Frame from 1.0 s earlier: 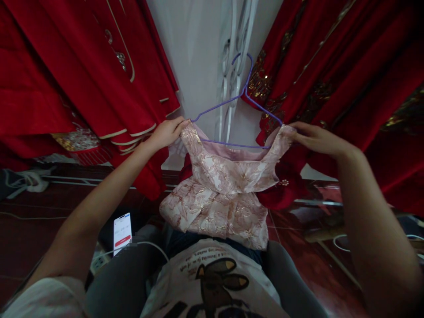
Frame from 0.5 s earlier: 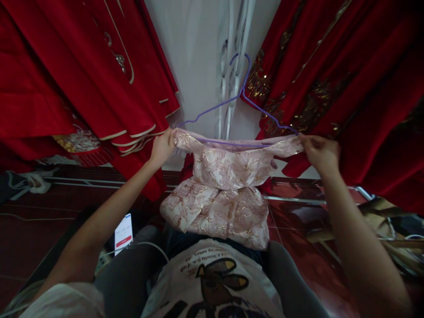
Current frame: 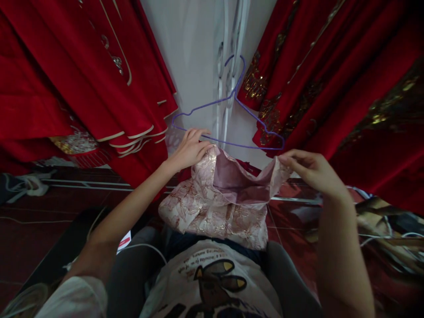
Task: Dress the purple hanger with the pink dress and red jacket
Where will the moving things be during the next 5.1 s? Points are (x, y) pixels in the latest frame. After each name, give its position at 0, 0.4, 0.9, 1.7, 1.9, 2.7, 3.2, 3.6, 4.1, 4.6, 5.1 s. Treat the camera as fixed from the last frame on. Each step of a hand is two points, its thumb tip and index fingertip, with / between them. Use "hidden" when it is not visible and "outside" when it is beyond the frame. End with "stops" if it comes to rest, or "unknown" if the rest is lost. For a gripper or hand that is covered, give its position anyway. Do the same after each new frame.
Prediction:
pink brocade dress: (222, 200) (221, 199) (221, 199) (220, 194) (219, 193) (219, 191) stops
red jacket with pearl clasps: hidden hidden hidden hidden hidden hidden hidden hidden (176, 173) (169, 165) (179, 163)
left hand: (210, 149)/(210, 150) (210, 150)/(208, 151) (206, 151)/(204, 151) (189, 142)/(191, 146) (170, 140)/(173, 147) (178, 118)/(180, 129) (162, 134)/(165, 142) (190, 114)/(189, 124) (187, 167)/(191, 159) (178, 134)/(179, 139) (201, 115)/(199, 122)
right hand: (281, 161)/(278, 163) (294, 157)/(290, 158) (306, 153)/(303, 151) (279, 121)/(277, 119) (279, 120)/(277, 118) (281, 120)/(279, 120) (282, 119)/(280, 118) (281, 121)/(278, 121) (277, 123)/(275, 124) (277, 122)/(274, 123) (277, 123)/(279, 125)

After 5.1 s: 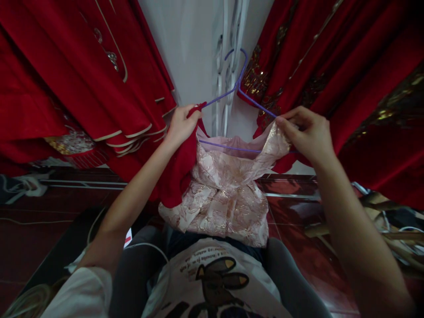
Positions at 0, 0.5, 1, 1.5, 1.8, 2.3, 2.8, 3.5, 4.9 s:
purple hanger: (235, 108) (235, 109) (236, 108) (236, 108) (235, 110) (237, 108) (237, 108) (238, 104) (237, 95)
pink brocade dress: (222, 190) (223, 189) (219, 188) (220, 187) (218, 187) (220, 189) (222, 192) (222, 198) (223, 214)
red jacket with pearl clasps: (179, 163) (194, 150) (187, 148) (189, 147) (192, 144) (202, 139) (222, 129) (228, 131) (229, 151)
left hand: (200, 113)/(198, 120) (207, 122)/(204, 122) (197, 124)/(194, 127) (205, 121)/(202, 123) (204, 119)/(201, 122) (205, 121)/(201, 123) (210, 124)/(204, 126) (211, 127)/(209, 127) (223, 146)/(224, 143)
right hand: (279, 121)/(280, 122) (258, 112)/(260, 124) (231, 108)/(225, 121) (221, 112)/(221, 119) (215, 121)/(218, 122) (240, 123)/(254, 122) (314, 117)/(309, 108) (243, 132)/(249, 136) (234, 144)/(230, 140)

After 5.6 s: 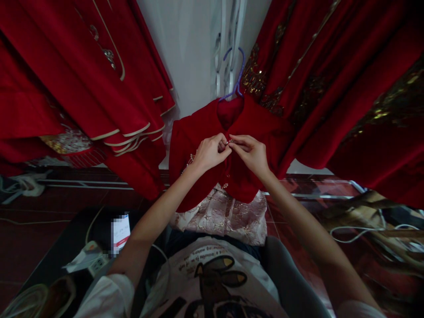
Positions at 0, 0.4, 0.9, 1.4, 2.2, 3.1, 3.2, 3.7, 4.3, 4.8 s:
left hand: (228, 148)/(227, 147) (228, 148)/(228, 149) (225, 150)/(229, 147) (197, 160)/(194, 156) (200, 156)/(201, 154) (201, 159)/(202, 156) (200, 160)/(200, 156) (196, 179)/(196, 180) (200, 185)/(201, 181) (200, 184)/(201, 179)
right hand: (231, 145)/(230, 136) (232, 147)/(230, 139) (230, 154)/(237, 144) (252, 163)/(260, 158) (203, 162)/(206, 152) (206, 156)/(205, 153) (208, 156)/(206, 154) (220, 182)/(221, 177) (205, 181)/(207, 177) (206, 180)/(205, 175)

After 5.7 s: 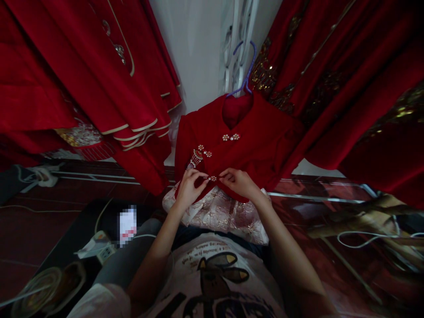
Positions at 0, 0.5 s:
right hand: (221, 178)/(220, 176) (212, 180)/(216, 179)

